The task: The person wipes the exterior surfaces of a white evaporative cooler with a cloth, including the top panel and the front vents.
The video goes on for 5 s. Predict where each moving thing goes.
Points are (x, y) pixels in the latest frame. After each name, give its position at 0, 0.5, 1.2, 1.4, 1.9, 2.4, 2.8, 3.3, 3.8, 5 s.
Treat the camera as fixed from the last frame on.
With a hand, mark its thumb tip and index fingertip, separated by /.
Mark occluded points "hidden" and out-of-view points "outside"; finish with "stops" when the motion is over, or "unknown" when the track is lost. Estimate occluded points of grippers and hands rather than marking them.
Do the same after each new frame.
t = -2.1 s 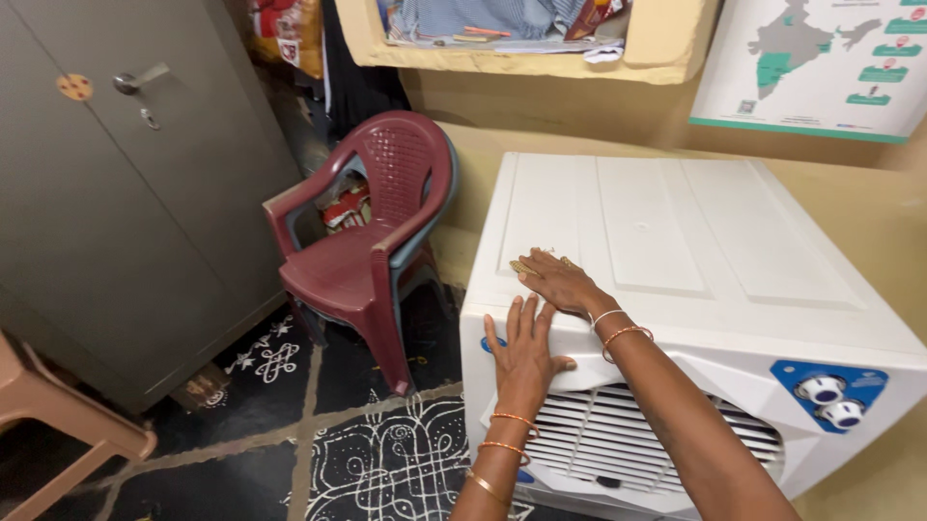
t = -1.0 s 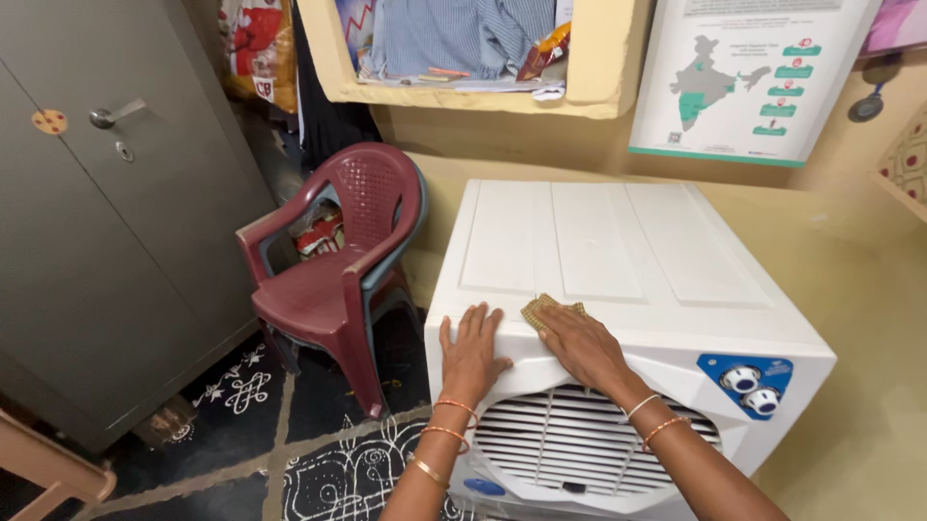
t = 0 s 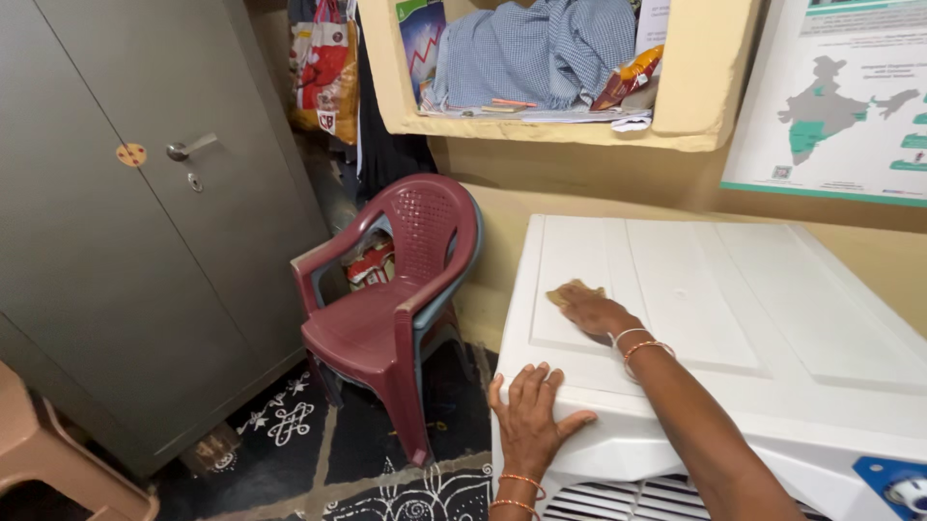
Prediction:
olive-brown cleaning cloth: (572, 295) (569, 339) (680, 377) (659, 340) (619, 294) (702, 385) (732, 375) (686, 349) (658, 305) (820, 363)
left hand: (597, 415)/(558, 376) (597, 407)/(561, 367) (686, 428)/(640, 379) (690, 423)/(642, 374) (687, 414)/(641, 368) (697, 421)/(650, 350) (698, 413)/(650, 355) (676, 375)/(660, 349) (676, 381)/(663, 355) (701, 372)/(665, 344)
right hand: (563, 308)/(558, 291) (576, 351)/(564, 334) (678, 393)/(665, 371) (653, 349)/(647, 334) (618, 303)/(611, 293) (704, 408)/(689, 386) (724, 394)/(710, 370) (679, 359)/(670, 341) (649, 310)/(644, 299) (818, 375)/(800, 360)

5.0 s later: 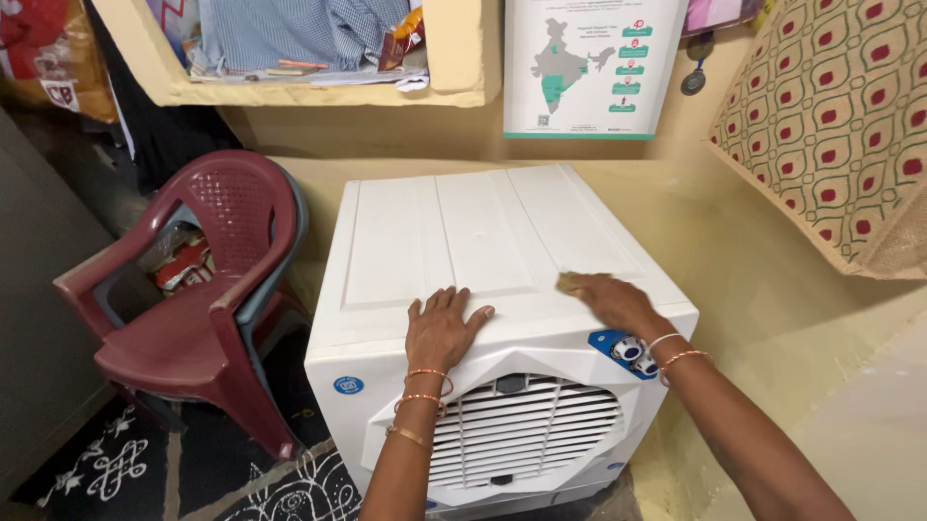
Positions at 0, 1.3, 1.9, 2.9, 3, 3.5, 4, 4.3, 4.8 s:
olive-brown cleaning cloth: (577, 282) (520, 240) (590, 280) (608, 295) (593, 297) (551, 256) (575, 240) (593, 262) (595, 269)
left hand: (489, 310)/(464, 293) (524, 321)/(496, 301) (525, 315)/(497, 294) (518, 308)/(497, 292) (515, 308)/(497, 295) (575, 311)/(542, 291) (577, 323)/(549, 298) stops
right hand: (575, 292)/(566, 283) (526, 243)/(524, 233) (597, 287)/(592, 279) (610, 316)/(607, 297) (592, 310)/(584, 291) (551, 262)/(546, 250) (575, 244)/(577, 234) (597, 265)/(595, 255) (600, 270)/(600, 264)

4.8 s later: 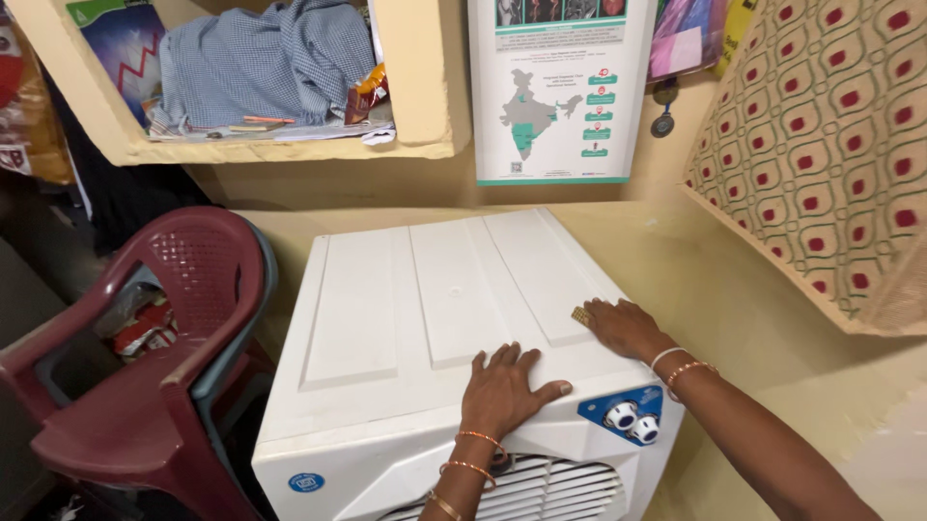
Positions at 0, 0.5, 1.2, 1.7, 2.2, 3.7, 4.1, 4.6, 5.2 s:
olive-brown cleaning cloth: (585, 314) (571, 273) (634, 308) (545, 355) (649, 343) (536, 313) (563, 332) (441, 375) (633, 345)
left hand: (570, 386)/(534, 353) (564, 386)/(528, 356) (546, 351)/(525, 341) (423, 381)/(410, 374) (426, 386)/(408, 370) (419, 385)/(410, 366) (419, 382)/(409, 365) (405, 379)/(408, 362) (408, 381)/(406, 364)
right hand: (591, 315)/(591, 307) (577, 277)/(563, 269) (637, 326)/(631, 310) (541, 383)/(532, 365) (644, 364)/(635, 343) (545, 315)/(541, 309) (566, 343)/(566, 335) (431, 403)/(434, 393) (631, 362)/(634, 338)

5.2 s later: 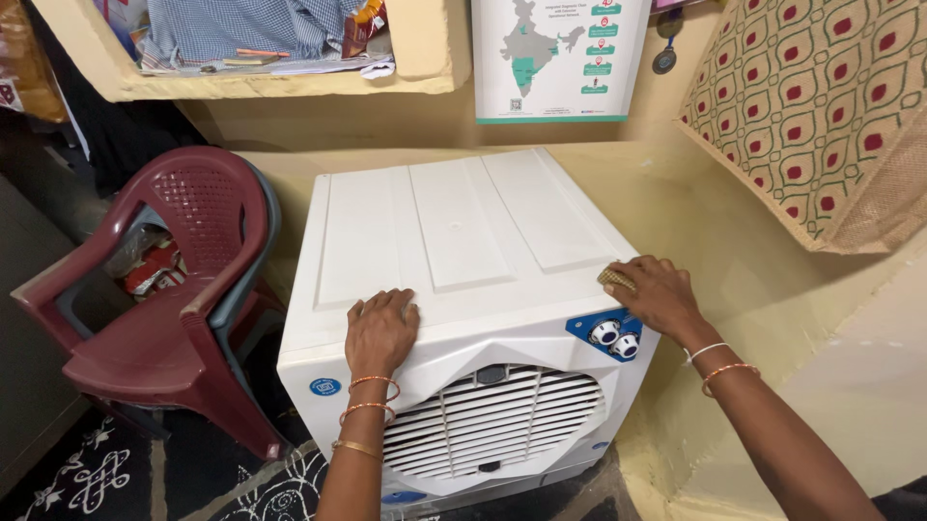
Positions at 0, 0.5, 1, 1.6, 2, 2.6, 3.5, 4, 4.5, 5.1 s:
olive-brown cleaning cloth: (614, 276) (490, 310) (607, 272) (451, 302) (436, 308) (367, 318) (482, 299) (554, 299) (512, 311) (419, 317)
left hand: (410, 307)/(407, 294) (416, 306)/(411, 293) (418, 308)/(412, 296) (420, 301)/(410, 300) (338, 337)/(318, 322) (317, 339)/(310, 314) (457, 348)/(445, 317) (461, 340)/(455, 314) (487, 333)/(490, 317) (395, 342)/(399, 333)
right hand: (611, 290)/(615, 271) (491, 318)/(487, 297) (599, 277)/(603, 257) (442, 311)/(445, 289) (427, 315)/(427, 294) (315, 345)/(311, 321) (473, 317)/(473, 295) (532, 311)/(544, 290) (524, 336)/(512, 308) (426, 345)/(417, 321)

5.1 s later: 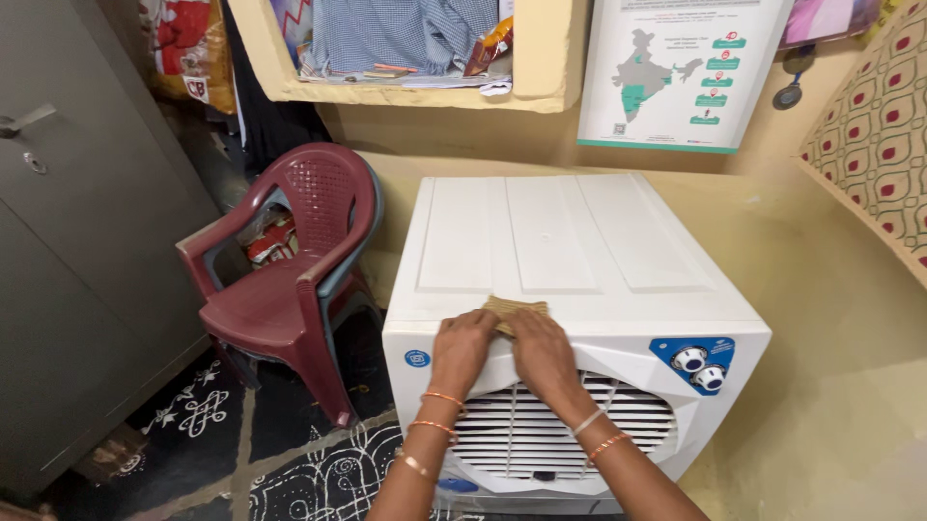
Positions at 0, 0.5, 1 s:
olive-brown cleaning cloth: (514, 311) (513, 312) (457, 310)
left hand: (490, 330)/(494, 322) (442, 344)/(438, 318) (438, 343)/(428, 311)
right hand: (516, 338)/(510, 314) (522, 336)/(518, 315) (454, 335)/(446, 314)

